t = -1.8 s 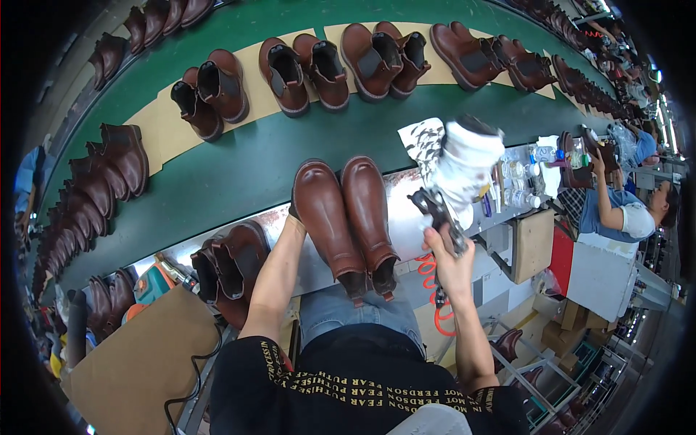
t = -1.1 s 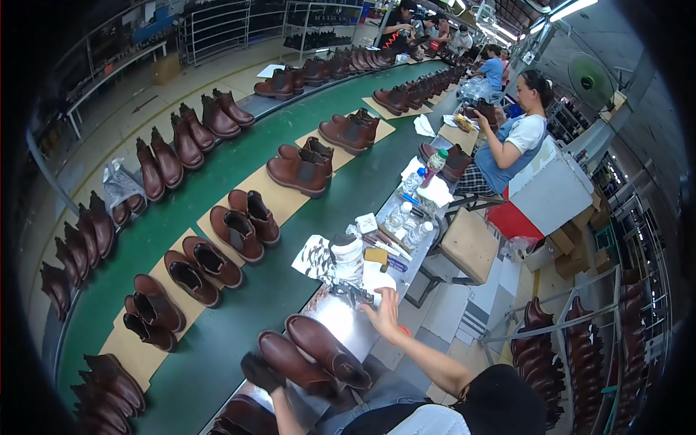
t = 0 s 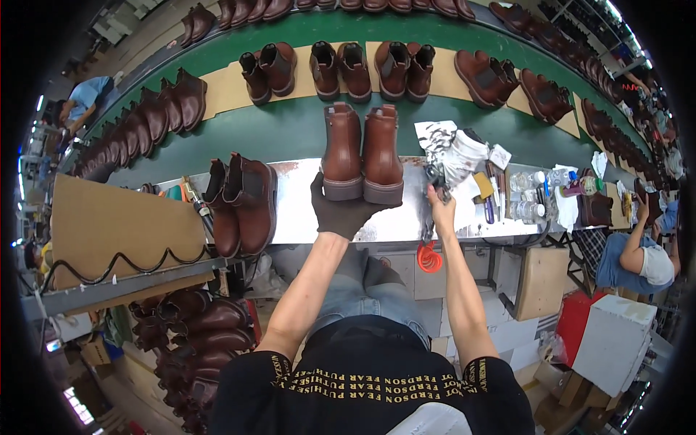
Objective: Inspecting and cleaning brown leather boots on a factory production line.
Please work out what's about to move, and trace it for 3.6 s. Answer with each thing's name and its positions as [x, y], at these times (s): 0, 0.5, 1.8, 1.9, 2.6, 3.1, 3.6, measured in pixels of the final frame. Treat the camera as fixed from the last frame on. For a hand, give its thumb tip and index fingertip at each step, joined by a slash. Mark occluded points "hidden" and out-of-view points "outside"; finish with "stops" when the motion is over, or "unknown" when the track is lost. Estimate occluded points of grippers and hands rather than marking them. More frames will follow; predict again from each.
spray gun with white-wrapped cup: [450, 169] [475, 177] [475, 183] [462, 165] [465, 158] [445, 156] [445, 156]
pair of brown leather boots: [362, 154] [368, 143] [368, 143] [370, 141] [362, 163] [341, 182] [352, 163]
left hand: [336, 172]/[358, 154] [336, 159]/[358, 139] [336, 156]/[364, 138] [335, 156]/[363, 136] [369, 192]/[354, 166] [313, 190]/[327, 179] [339, 153]/[344, 136]
right hand: [430, 190]/[431, 193] [449, 251]/[459, 224] [447, 262]/[458, 230] [439, 244]/[451, 213] [439, 196]/[447, 204] [362, 208]/[356, 190] [405, 115]/[409, 116]

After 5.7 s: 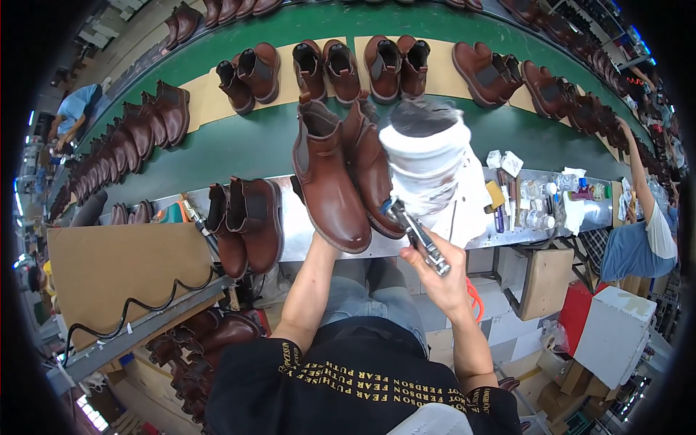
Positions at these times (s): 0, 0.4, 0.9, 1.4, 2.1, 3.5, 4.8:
spray gun with white-wrapped cup: [422, 179] [452, 163] [423, 155] [426, 150] [489, 118] [471, 187] [459, 176]
pair of brown leather boots: hidden [356, 174] [352, 168] [343, 151] [264, 113] [191, 100] [191, 100]
pair of brown leather boots: [249, 78] [249, 78] [249, 78] [249, 78] hidden [228, 77] [378, 201]
right hand: [409, 250]/[421, 226] [407, 238]/[416, 216] [398, 233]/[407, 212] [396, 237]/[407, 206] [437, 168]/[445, 159] [460, 223]/[471, 220] [441, 188]/[403, 194]

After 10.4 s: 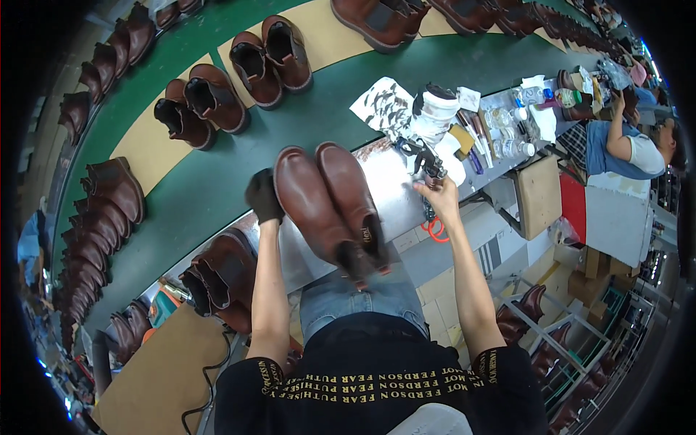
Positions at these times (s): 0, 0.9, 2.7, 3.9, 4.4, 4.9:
spray gun with white-wrapped cup: [427, 133] [430, 131] [426, 135] [407, 208] [457, 157] [429, 177]
pair of brown leather boots: [329, 209] [318, 207] [320, 202] [304, 175] [302, 190] [308, 207]
left hand: [265, 177]/[270, 174] [285, 230]/[292, 218] [328, 229]/[310, 205] [298, 230]/[296, 188] [355, 234]/[297, 204] [300, 234]/[289, 213]
right hand: [416, 188]/[427, 184] [437, 178]/[447, 167] [368, 202]/[362, 193] [408, 253]/[399, 221] [419, 195]/[416, 178] [383, 217]/[375, 196]

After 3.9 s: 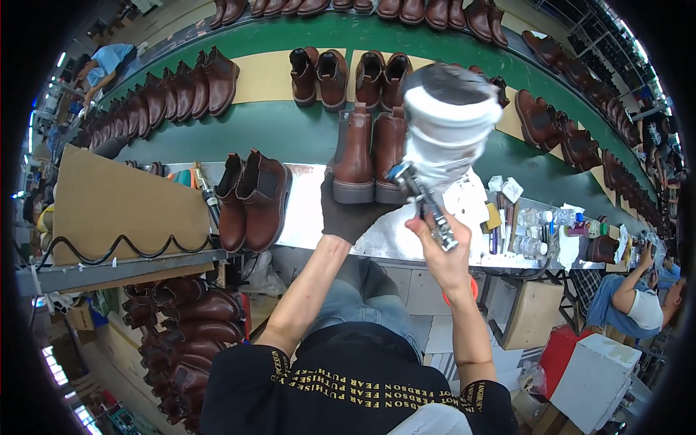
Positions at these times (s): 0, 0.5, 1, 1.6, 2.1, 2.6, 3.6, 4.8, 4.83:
spray gun with white-wrapped cup: [440, 150] [483, 166] [460, 158] [460, 158] [473, 191] [422, 139] [420, 120] [482, 216] [484, 217]
pair of brown leather boots: [372, 156] [359, 163] [344, 190] [355, 166] [370, 162] [360, 159] [355, 144] [254, 74] [248, 78]
left hand: [350, 171]/[364, 154] [382, 208]/[356, 166] [333, 206]/[335, 189] [366, 173]/[375, 147] [368, 167]/[376, 149] [359, 161]/[369, 149] [352, 157]/[360, 151] [228, 89]/[231, 90] [224, 89]/[225, 89]
right hand: [415, 236]/[421, 209] [442, 216]/[446, 205] [407, 218]/[412, 193] [415, 147]/[426, 143] [449, 220]/[453, 221] [390, 211]/[396, 202] [386, 198]/[396, 177] [457, 237]/[461, 236] [460, 238]/[463, 238]

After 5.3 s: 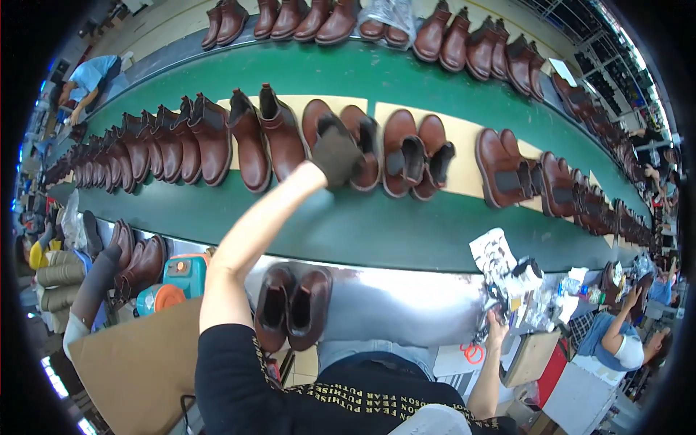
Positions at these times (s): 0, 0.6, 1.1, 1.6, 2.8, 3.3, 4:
spray gun with white-wrapped cup: [511, 291] [511, 288] [511, 288] [511, 288] [511, 288] [511, 288] [512, 312]
pair of brown leather boots: [341, 141] [393, 292] [415, 288] [392, 282] [407, 315] [405, 307] [405, 292]
left hand: [356, 165]/[346, 162] [388, 345]/[388, 334] [349, 290]/[374, 290] [378, 284]/[364, 268] [393, 290]/[392, 271] [401, 258]/[418, 255] [388, 249]/[398, 249]
right hand: [492, 312]/[497, 307] [433, 320]/[421, 310] [440, 293]/[425, 297] [436, 300]/[431, 292] [455, 305]/[455, 284] [434, 308]/[470, 286] [471, 346]/[470, 339]

